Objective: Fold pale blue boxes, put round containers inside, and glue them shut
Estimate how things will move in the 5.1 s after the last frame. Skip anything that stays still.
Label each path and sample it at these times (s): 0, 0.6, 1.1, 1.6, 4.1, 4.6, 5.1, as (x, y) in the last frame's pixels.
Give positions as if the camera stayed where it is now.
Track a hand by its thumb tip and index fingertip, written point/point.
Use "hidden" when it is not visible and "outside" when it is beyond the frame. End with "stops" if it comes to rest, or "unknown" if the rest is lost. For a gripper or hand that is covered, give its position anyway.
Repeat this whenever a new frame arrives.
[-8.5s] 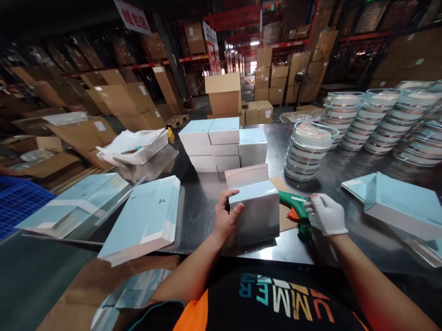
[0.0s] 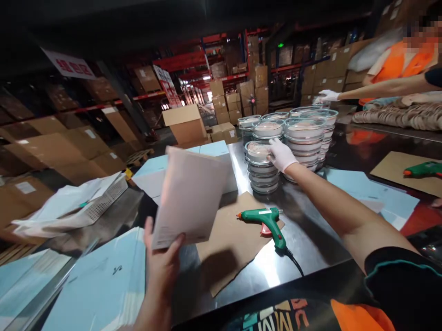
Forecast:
green hot glue gun: (264, 219) (264, 219) (264, 219) (264, 219) (264, 219) (261, 216) (266, 230)
pale blue box: (191, 198) (223, 221) (208, 225) (210, 222) (218, 253) (220, 249) (223, 245)
stack of round clear containers: (262, 165) (281, 168) (298, 171) hidden (302, 185) stops
round clear container: (260, 150) (280, 151) (298, 153) hidden (303, 172) stops
left hand: (183, 231)/(150, 218) (213, 249)/(194, 231) (204, 252)/(183, 241) (206, 251)/(184, 239) unknown
right hand: (269, 156)/(267, 150) (281, 150)/(280, 154) (300, 157)/(296, 164) unknown

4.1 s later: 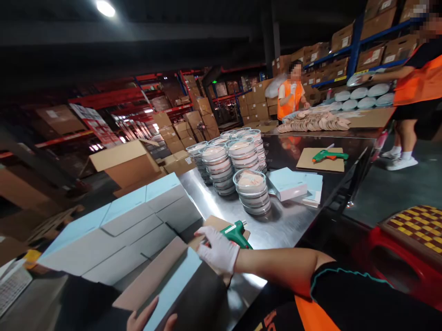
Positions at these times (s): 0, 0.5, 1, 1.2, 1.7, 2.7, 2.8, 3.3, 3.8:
green hot glue gun: (236, 234) (227, 231) (230, 243) (217, 248) (232, 213) (229, 230) stops
pale blue box: (181, 294) (181, 288) (182, 281) (189, 277) (186, 274) (192, 285) (189, 280) (177, 289) (196, 279)
right hand: (198, 250)/(196, 234) (236, 244)/(229, 233) (217, 260)/(220, 261) (207, 266)/(210, 268) (220, 231)/(224, 233) (202, 274)/(197, 243) (204, 271)/(198, 248) (205, 267)/(183, 260) (205, 291)/(198, 242)

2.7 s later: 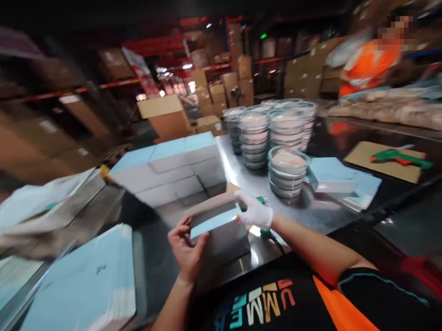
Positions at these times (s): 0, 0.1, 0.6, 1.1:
pale blue box: (220, 234) (219, 230) (209, 233) (224, 231)
left hand: (203, 232)/(189, 228) (206, 233)/(193, 226) (208, 245)/(205, 223) (215, 250)/(224, 228)
right hand: (230, 230)/(227, 202) (231, 228)/(228, 208) (231, 225)/(218, 213) (228, 243)/(227, 203)

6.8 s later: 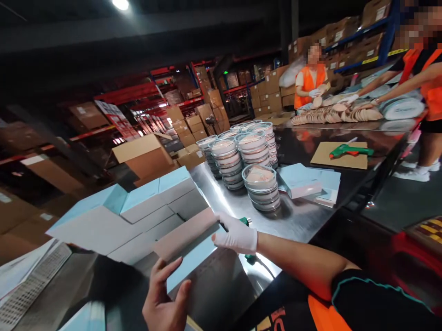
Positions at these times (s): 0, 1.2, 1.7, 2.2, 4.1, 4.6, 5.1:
green hot glue gun: (245, 225) (245, 225) (245, 225) (245, 225) (206, 252) (224, 216) (227, 229)
pale blue box: (206, 271) (242, 186) (212, 210) (209, 259) (191, 272) (189, 268) (191, 268)
round clear container: (260, 177) hidden (264, 156) (211, 247) hidden hidden hidden
left hand: (187, 271)/(174, 264) (238, 215)/(242, 208) (211, 240)/(195, 227) (218, 296)/(205, 280) (185, 268)/(177, 263) (173, 273)/(170, 264) (173, 275)/(172, 263)

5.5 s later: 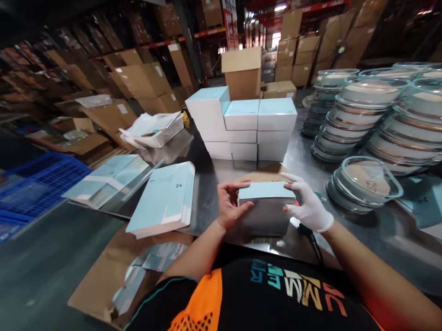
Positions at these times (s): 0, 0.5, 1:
pale blue box: (267, 206) (267, 207) (283, 163)
left hand: (253, 205)/(243, 186) (252, 218)/(244, 181) (265, 177)/(259, 173)
right hand: (280, 205)/(283, 188) (277, 213)/(280, 184) (288, 200)/(301, 174)

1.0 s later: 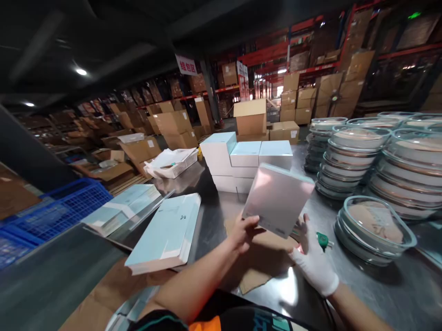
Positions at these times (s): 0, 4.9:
green hot glue gun: (320, 241) (312, 245)
pale blue box: (278, 200) (243, 151)
left hand: (261, 213)/(257, 209) (251, 226)/(247, 211)
right hand: (286, 240)/(298, 212) (311, 229)/(313, 243)

